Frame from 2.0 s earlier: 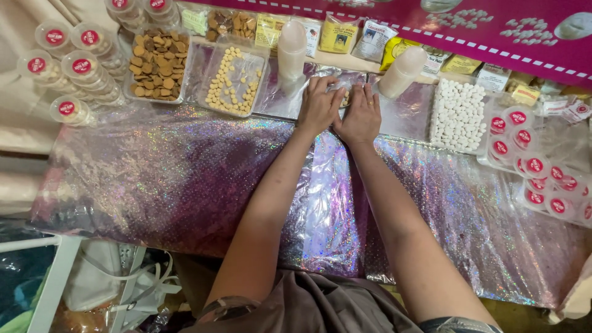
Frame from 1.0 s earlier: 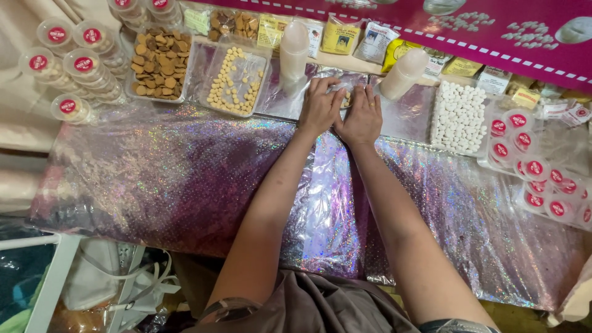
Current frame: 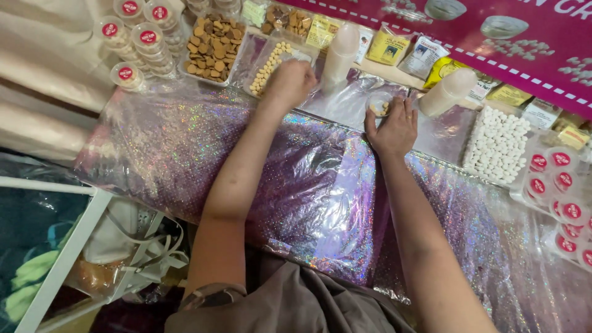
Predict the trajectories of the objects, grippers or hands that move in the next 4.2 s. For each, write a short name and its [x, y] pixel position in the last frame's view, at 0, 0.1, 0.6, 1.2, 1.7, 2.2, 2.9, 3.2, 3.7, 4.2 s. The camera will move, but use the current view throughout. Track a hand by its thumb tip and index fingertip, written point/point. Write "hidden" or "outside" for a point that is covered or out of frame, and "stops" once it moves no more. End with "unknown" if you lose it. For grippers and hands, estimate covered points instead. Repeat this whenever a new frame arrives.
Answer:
left hand: [313, 82]/[314, 86] [288, 73]/[287, 79] [276, 74]/[273, 71] [301, 79]/[297, 83] [375, 107]/[371, 104] [380, 104]/[380, 104] [381, 98]/[375, 100] [382, 100]/[374, 103] [382, 100]/[376, 101] [367, 109]/[368, 104]

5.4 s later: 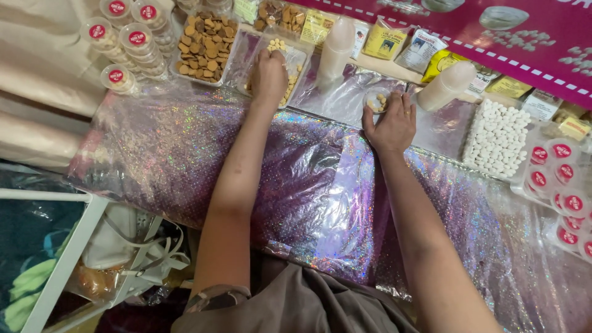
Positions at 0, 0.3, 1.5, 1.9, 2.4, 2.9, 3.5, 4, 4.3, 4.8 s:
left hand: [278, 66]/[280, 64] [337, 87]/[340, 80] [378, 101]/[376, 93] [377, 100]/[376, 96] [377, 101]/[377, 96] [376, 101]/[376, 96] [376, 101]/[376, 96] [378, 102]/[379, 91] [366, 110]/[364, 94] [277, 90]/[275, 83]

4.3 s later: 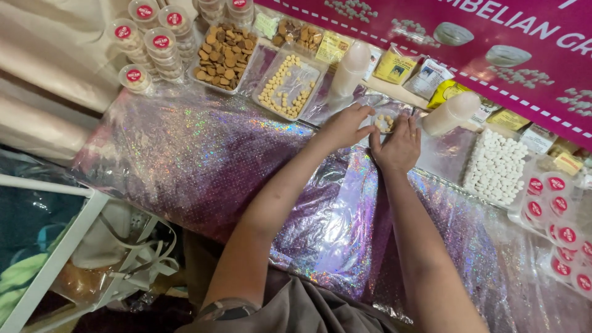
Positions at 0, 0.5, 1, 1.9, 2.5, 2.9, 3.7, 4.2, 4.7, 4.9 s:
left hand: [374, 128]/[373, 113] [288, 102]/[286, 96] [289, 96]/[288, 89] [377, 112]/[379, 107] [385, 117]/[391, 109] [385, 116]/[384, 114] [385, 114]/[383, 108] [375, 114]/[372, 104] [289, 91]/[301, 86] [288, 92]/[299, 92]

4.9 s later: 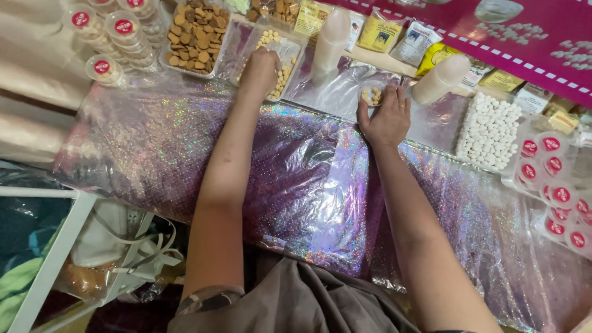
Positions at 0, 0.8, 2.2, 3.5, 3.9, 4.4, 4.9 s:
left hand: [268, 72]/[280, 71] [371, 92]/[375, 86] [368, 91]/[371, 81] [254, 68]/[259, 74] [261, 60]/[268, 68] [361, 87]/[363, 88] [371, 98]/[376, 90]

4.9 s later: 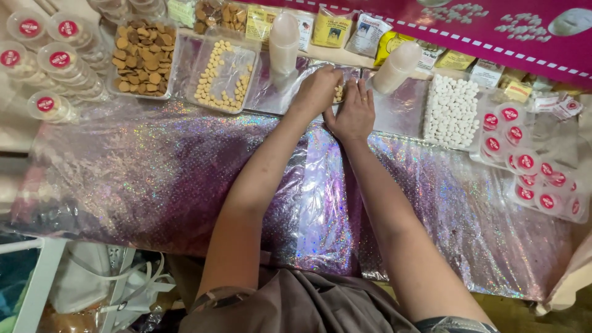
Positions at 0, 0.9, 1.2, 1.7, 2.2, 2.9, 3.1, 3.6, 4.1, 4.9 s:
left hand: [333, 93]/[337, 85] [332, 84]/[326, 87] [322, 80]/[325, 76] [322, 83]/[326, 77] [270, 83]/[272, 84] [236, 82]/[241, 88] [242, 77]/[242, 88] [324, 85]/[324, 86] [340, 89]/[335, 82] [341, 106]/[339, 72]

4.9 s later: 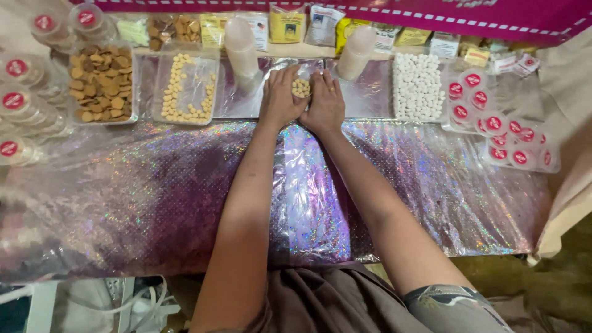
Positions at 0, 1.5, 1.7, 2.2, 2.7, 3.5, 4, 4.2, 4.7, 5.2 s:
clear lid with red label: [473, 80] [473, 80] [473, 80] [466, 84] [419, 82] [324, 78] [297, 76] stops
left hand: [308, 100]/[299, 67] [303, 94]/[296, 70] [303, 92]/[296, 67] [304, 93]/[299, 67] [303, 93]/[299, 67] [303, 93]/[294, 65] [301, 93]/[287, 63] [300, 90]/[286, 59] [293, 80]/[287, 63] [286, 76]/[287, 62]
right hand: [294, 96]/[313, 73] [310, 97]/[310, 75] [378, 45]/[373, 31] [474, 79]/[462, 71] [476, 83]/[464, 81] [334, 62]/[338, 73] [311, 68]/[312, 76] [309, 70]/[314, 79] [306, 74]/[307, 75] [305, 69]/[305, 74]

